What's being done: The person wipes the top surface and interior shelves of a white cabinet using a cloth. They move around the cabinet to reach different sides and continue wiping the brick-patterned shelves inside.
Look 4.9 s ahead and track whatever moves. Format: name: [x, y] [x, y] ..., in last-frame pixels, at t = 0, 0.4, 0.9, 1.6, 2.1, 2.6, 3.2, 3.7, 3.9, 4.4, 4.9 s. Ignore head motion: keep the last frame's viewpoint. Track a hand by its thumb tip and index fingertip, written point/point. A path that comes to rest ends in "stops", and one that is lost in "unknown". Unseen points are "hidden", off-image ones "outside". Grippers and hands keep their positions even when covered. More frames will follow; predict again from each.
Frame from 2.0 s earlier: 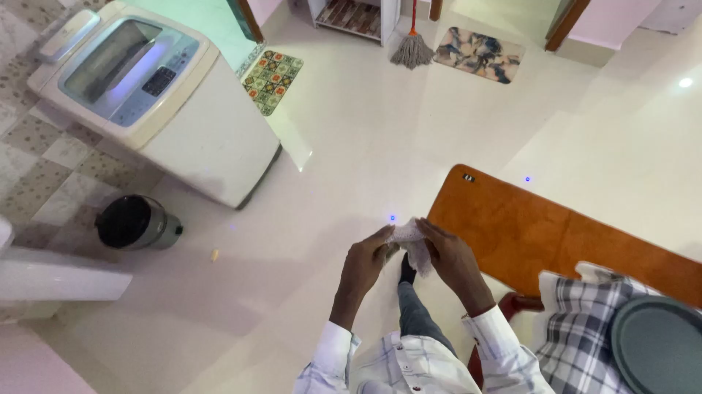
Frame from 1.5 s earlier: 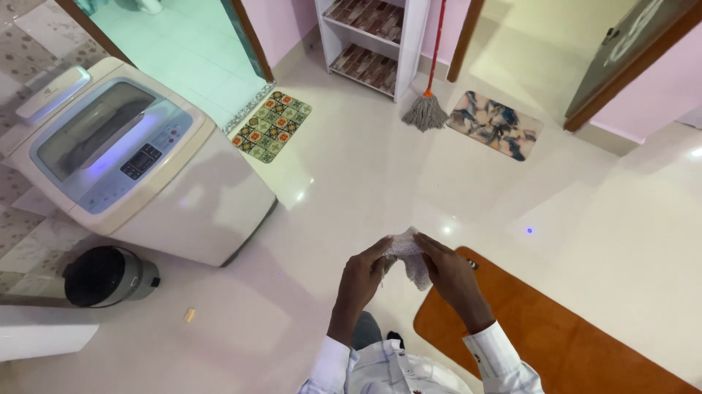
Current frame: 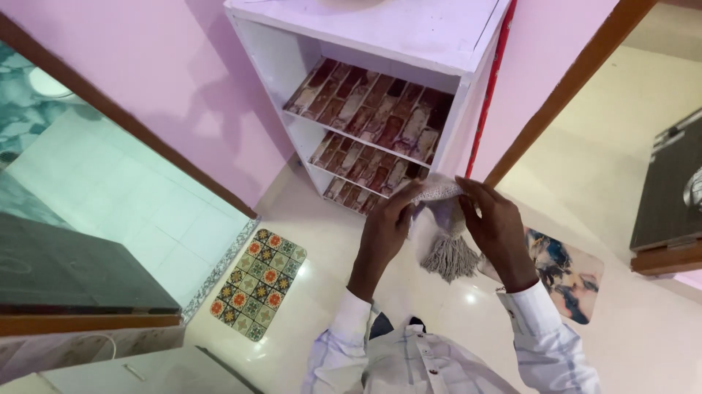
grey-beige woven cloth: [439, 197] [423, 32] [423, 13] [438, 0] outside outside outside outside outside outside outside
left hand: [410, 206]/[421, 181] [412, 51]/[420, 15] [414, 37]/[413, 11] [430, 5]/outside outside outside [430, 17]/[416, 2] outside outside [453, 8]/outside [472, 32]/outside
right hand: [461, 198]/[458, 178] [443, 47]/[439, 17] outside outside outside outside outside outside outside outside [476, 8]/[479, 25]

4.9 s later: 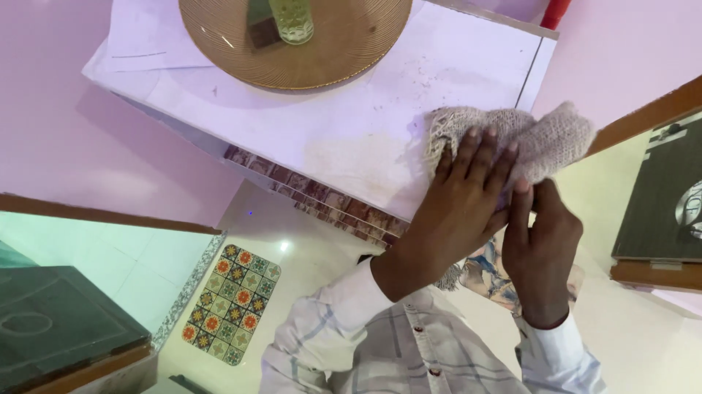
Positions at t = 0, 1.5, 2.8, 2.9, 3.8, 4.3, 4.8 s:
grey-beige woven cloth: [510, 140] [483, 125] [459, 196] [457, 206] [509, 80] [497, 109] [426, 171]
left hand: [508, 204]/[508, 143] [473, 219]/[457, 173] [464, 275]/[449, 229] [454, 284]/[443, 244] [542, 121]/[526, 99] [505, 165]/[490, 141] [427, 245]/[415, 214]
right hand: [521, 180]/[522, 201] [477, 195]/[477, 156] [485, 255]/[486, 226] [478, 266]/[478, 243] [541, 90]/[532, 68] [523, 141]/[524, 116] [433, 218]/[431, 199]

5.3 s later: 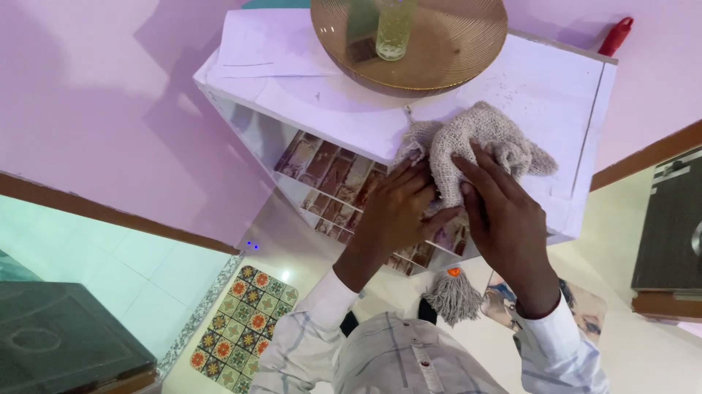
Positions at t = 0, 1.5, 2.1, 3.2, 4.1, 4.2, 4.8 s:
grey-beige woven cloth: [466, 148] [226, 45] [253, 47] [219, 13] [249, 67] [257, 77] [229, 66]
white paper sheet: [269, 44] [269, 44] [250, 15] outside [218, 5] [217, 10] outside
left hand: [458, 210]/[442, 180] [209, 79]/[209, 99] [235, 70]/[239, 60] [199, 41]/[218, 30] [236, 106]/[245, 70] [246, 114]/[253, 77] [196, 99]/[207, 69]
right hand: [465, 185]/[456, 157] [211, 96]/[194, 43] [227, 102]/[245, 72] [176, 44]/[207, 25] [221, 90]/[244, 92] [234, 97]/[254, 100] [186, 107]/[217, 98]

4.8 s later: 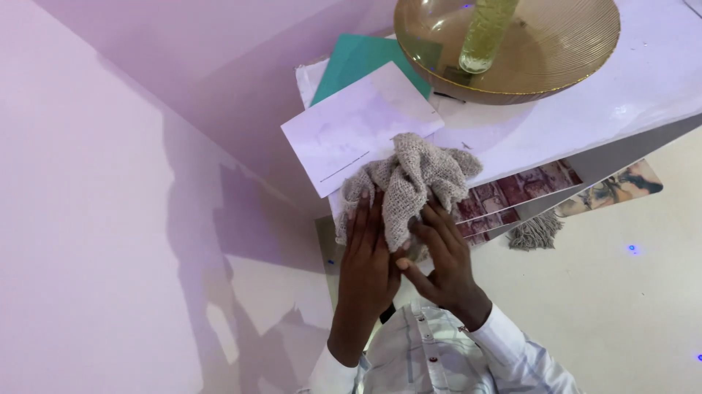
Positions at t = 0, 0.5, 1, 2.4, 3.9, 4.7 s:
grey-beige woven cloth: [408, 184] [363, 209] [377, 195] [299, 134] [267, 101] [306, 175]
white paper sheet: [362, 127] [337, 119] [337, 119] [337, 119] [322, 52] [343, 79]
left hand: [403, 242]/[389, 205] [358, 266]/[339, 232] [352, 229]/[347, 203] [281, 172]/[306, 177] [278, 135]/[279, 124] [331, 202]/[334, 205]
right hand: [399, 258]/[414, 224] [360, 289]/[362, 263] [351, 269]/[361, 234] [266, 185]/[242, 152] [260, 158]/[245, 128] [310, 218]/[304, 203]

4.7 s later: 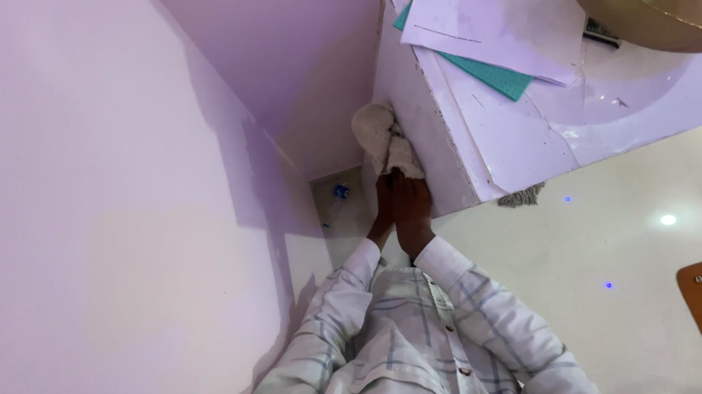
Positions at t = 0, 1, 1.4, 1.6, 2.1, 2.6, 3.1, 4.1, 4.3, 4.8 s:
grey-beige woven cloth: [386, 142] [559, 143] [600, 151] [597, 147] [608, 158] [664, 144] outside outside outside outside
white paper sheet: [496, 27] [500, 61] [527, 46] [504, 46] [491, 41] [491, 41] [491, 41] hidden hidden hidden
left hand: [402, 176]/[403, 180] [520, 174]/[496, 130] [589, 210]/[557, 165] [588, 200]/[569, 159] [582, 208]/[585, 163] [623, 197]/[618, 166] outside outside outside outside
right hand: [405, 198]/[397, 178] [512, 219]/[536, 175] [597, 218]/[596, 202] [619, 192]/[617, 179] [641, 205]/[643, 189] outside/[684, 144] outside outside outside outside

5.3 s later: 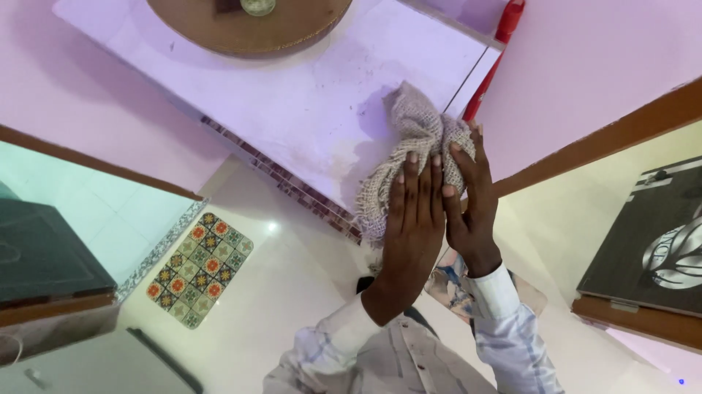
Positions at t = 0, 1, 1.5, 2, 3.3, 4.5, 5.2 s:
grey-beige woven cloth: [415, 153] [512, 82] [450, 188] [491, 138] [430, 209] [378, 237] [380, 245]
left hand: [434, 198]/[436, 159] [520, 138]/[520, 108] [456, 220]/[450, 206] [493, 183]/[486, 157] [427, 238]/[421, 222] [383, 247]/[377, 236] [388, 258]/[375, 246]
right hand: [451, 185]/[459, 148] [561, 117]/[572, 69] [471, 206]/[473, 179] [509, 161]/[523, 130] [432, 228]/[427, 215] [384, 265]/[378, 258] [384, 272]/[382, 266]

